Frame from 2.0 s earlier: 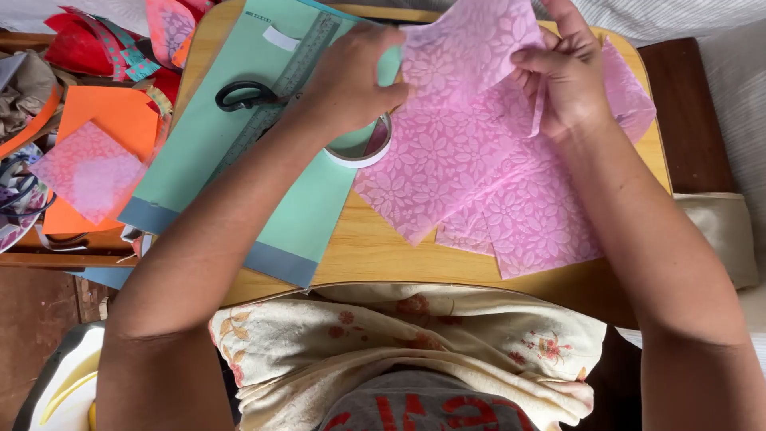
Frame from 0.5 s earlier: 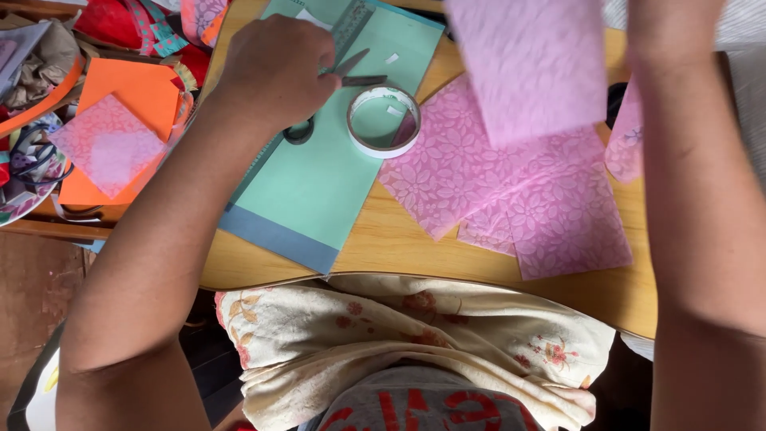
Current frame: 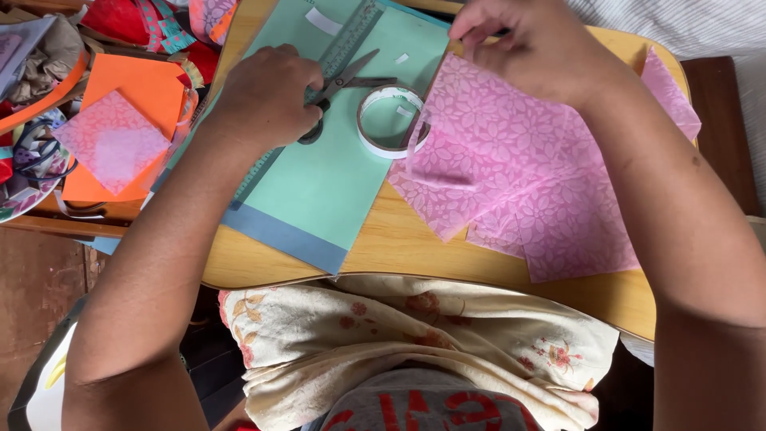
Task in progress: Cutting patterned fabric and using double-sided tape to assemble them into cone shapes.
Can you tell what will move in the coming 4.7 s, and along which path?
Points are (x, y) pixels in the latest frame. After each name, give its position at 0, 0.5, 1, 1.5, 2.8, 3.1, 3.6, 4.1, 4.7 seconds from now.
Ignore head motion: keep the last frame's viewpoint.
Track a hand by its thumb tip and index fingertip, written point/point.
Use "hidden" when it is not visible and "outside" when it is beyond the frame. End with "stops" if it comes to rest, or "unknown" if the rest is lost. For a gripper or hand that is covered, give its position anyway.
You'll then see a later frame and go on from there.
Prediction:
pink floral fabric sheet: (503, 120) (502, 138) (471, 145) (463, 126) (472, 107) (471, 107) (465, 118) (470, 125) (466, 153)
black-handled scissors: (332, 86) (326, 92) (323, 94) (366, 61) (444, 66) (443, 64) (440, 68) (325, 60) (310, 65)
thin pink fabric strip: (415, 150) (414, 149) (375, 58) (406, 1) outside outside (430, 22) (323, 19) (337, 21)
left hand: (316, 110)/(316, 94) (286, 116)/(303, 86) (287, 102)/(311, 84) (374, 106)/(357, 69) (428, 113)/(433, 98) (426, 112)/(430, 101) (418, 116)/(437, 107) (310, 97)/(292, 59) (284, 86)/(281, 77)
right hand: (469, 58)/(447, 48) (444, 88)/(422, 91) (455, 60)/(448, 63) (468, 33)/(468, 28) (471, 23)/(474, 26) (469, 19)/(469, 18) (470, 25)/(472, 26) (488, 49)/(495, 35) (525, 114)/(503, 75)

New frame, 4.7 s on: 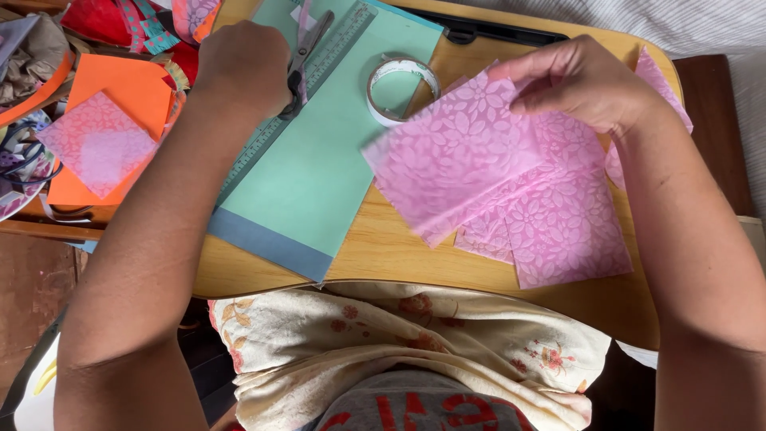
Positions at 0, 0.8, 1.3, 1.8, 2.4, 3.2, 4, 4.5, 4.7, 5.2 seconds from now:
pink floral fabric sheet: (457, 153) (465, 87) (479, 100) (475, 132) (435, 127) (431, 122) stops
white double-sided tape roll: (402, 91) (402, 91) (402, 91) (401, 110) (383, 12) (455, 78) (458, 73) (480, 78) (480, 86) (474, 100)
left hand: (273, 86)/(270, 77) (387, 59)/(375, 65) (479, 65)/(492, 74) (404, 97)/(405, 89) (380, 59)/(381, 79) (426, 54)/(417, 14) (459, 109)/(457, 86) (473, 122)/(477, 98) (471, 127)/(471, 107) (476, 121)/(467, 108)
right hand: (517, 114)/(495, 74) (540, 148)/(544, 30) (515, 138)/(499, 90) (514, 127)/(496, 114) (498, 138)/(501, 114) (484, 108)/(471, 84) (478, 115)/(501, 53) (490, 95)/(500, 67) (489, 93)/(522, 45) (476, 105)/(490, 70)

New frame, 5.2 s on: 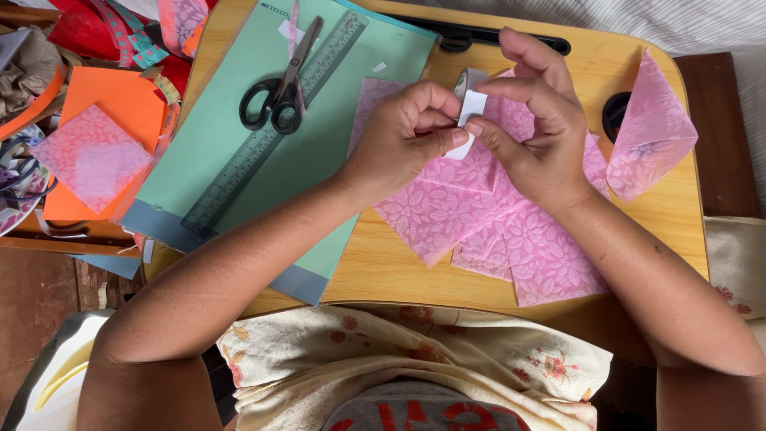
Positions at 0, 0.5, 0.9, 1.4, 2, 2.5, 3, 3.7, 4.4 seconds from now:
black-handled scissors: (284, 86) (284, 86) (291, 75) (278, 48) (384, 86) (411, 95) (417, 99) (280, 63) (293, 70)
white double-sided tape roll: (467, 113) (467, 113) (464, 113) (466, 112) (466, 118) (463, 121) (463, 121) (439, 96) (333, 94)
small white piece of tape: hidden hidden hidden hidden (493, 84) (485, 89) (486, 90) (429, 79) (373, 68)
left hand: (469, 135)/(460, 122) (315, 104)/(295, 81) (271, 103)/(275, 79) (250, 65)/(266, 31) (320, 110)/(376, 73) (355, 109)/(416, 70) (356, 110)/(416, 77) (260, 95)/(250, 64) (300, 67)/(294, 56)
right hand: (468, 120)/(482, 84) (460, 128)/(490, 70) (466, 127)/(481, 80) (469, 131)/(493, 66) (468, 140)/(494, 63) (464, 144)/(488, 68) (465, 148)/(489, 70) (421, 139)/outside (455, 19)/(374, 47)

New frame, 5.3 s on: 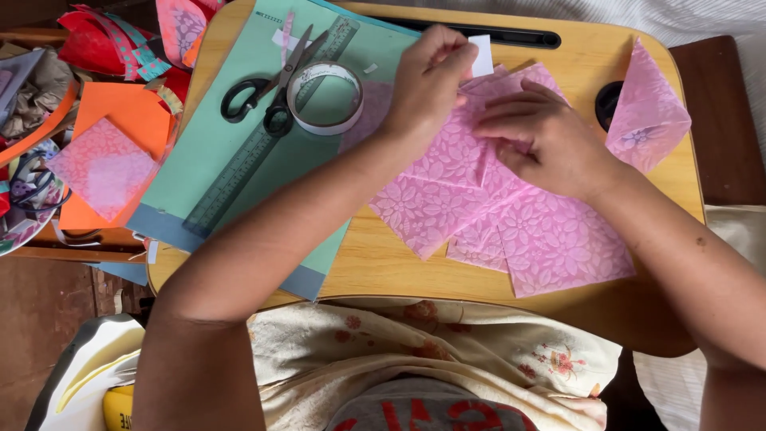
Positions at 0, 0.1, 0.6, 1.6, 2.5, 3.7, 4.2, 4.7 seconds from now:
pink floral fabric sheet: (440, 146) (440, 146) (447, 157) (520, 97) (435, 128) (404, 129) stops
small white piece of tape: (480, 55) (484, 64) (499, 109) hidden (420, 12) (513, 128) (507, 133) (504, 134)
left hand: (475, 47)/(472, 56) (479, 57)/(475, 63) (495, 101)/(487, 104) (487, 126)/(484, 1) (377, 96)/(409, 14) (503, 118)/(499, 130) (495, 127)/(488, 142) (489, 130)/(480, 145)
right hand: (498, 150)/(471, 138) (498, 153)/(478, 139) (486, 163)/(497, 144) (568, 78)/(576, 80) (500, 143)/(501, 112) (490, 174)/(495, 103) (491, 181)/(495, 104) (491, 182)/(494, 103)

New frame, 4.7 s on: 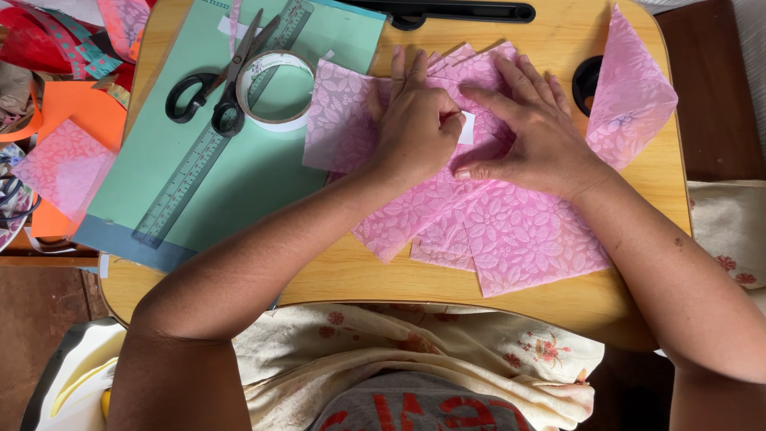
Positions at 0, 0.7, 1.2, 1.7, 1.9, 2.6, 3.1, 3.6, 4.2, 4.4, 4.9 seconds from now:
pink floral fabric sheet: (369, 122) (369, 122) (369, 122) (369, 122) (369, 122) (369, 122) (369, 122) (369, 122) (408, 138) (396, 123) (392, 137)
small white piece of tape: (466, 127) (467, 129) (466, 136) (466, 136) (466, 136) (466, 136) (466, 136) (466, 136) (466, 123) (456, 96) (442, 87)
left hand: (457, 119)/(448, 136) (461, 132)/(453, 133) (460, 133)/(461, 148) (467, 128)/(466, 140) (473, 141)/(470, 132) (471, 121)/(464, 136) (467, 119)/(461, 131) (472, 126)/(468, 64) (460, 81)/(455, 80) (441, 54)/(437, 54) (439, 43)/(428, 54)
right hand: (460, 176)/(461, 90) (461, 175)/(462, 90) (462, 176)/(463, 89) (462, 174)/(465, 89) (464, 175)/(464, 89) (462, 176)/(464, 87) (463, 176)/(466, 85) (461, 176)/(472, 73) (477, 113)/(472, 86) (455, 99)/(452, 94) (431, 62)/(464, 99)

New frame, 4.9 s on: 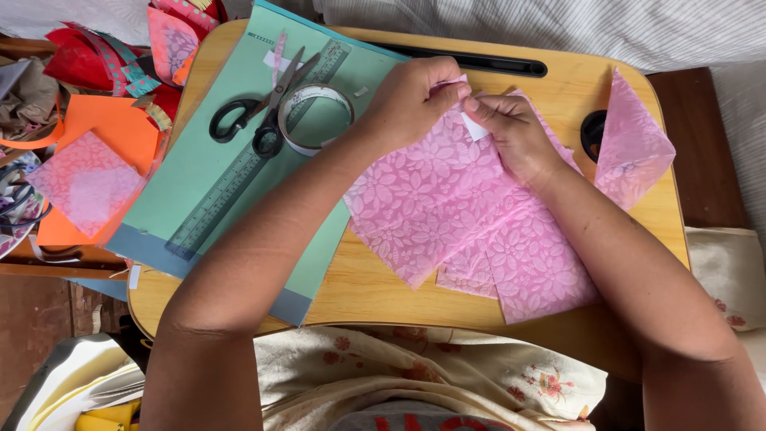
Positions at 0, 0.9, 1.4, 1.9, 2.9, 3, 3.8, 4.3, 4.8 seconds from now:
pink floral fabric sheet: (416, 165) (410, 171) (409, 171) (410, 172) (412, 174) (412, 174) (417, 165) (423, 176) (421, 181)
small white piece of tape: (475, 125) (462, 124) (461, 139) (455, 118) (458, 116) (457, 117) (454, 96) (467, 97) (465, 103)
left hand: (467, 87)/(456, 95) (455, 122)/(454, 115) (471, 124)/(459, 122) (460, 110)/(450, 118) (456, 120)/(453, 122) (454, 117)/(454, 120) (443, 72)/(441, 54) (454, 101)/(447, 106) (451, 109)/(453, 113)
right hand: (460, 103)/(487, 136) (453, 133)/(464, 148) (450, 135)/(452, 141) (450, 135)/(451, 137) (450, 129)/(458, 141) (452, 128)/(457, 138) (458, 125)/(463, 130) (468, 114)/(470, 117) (465, 115)/(466, 118)

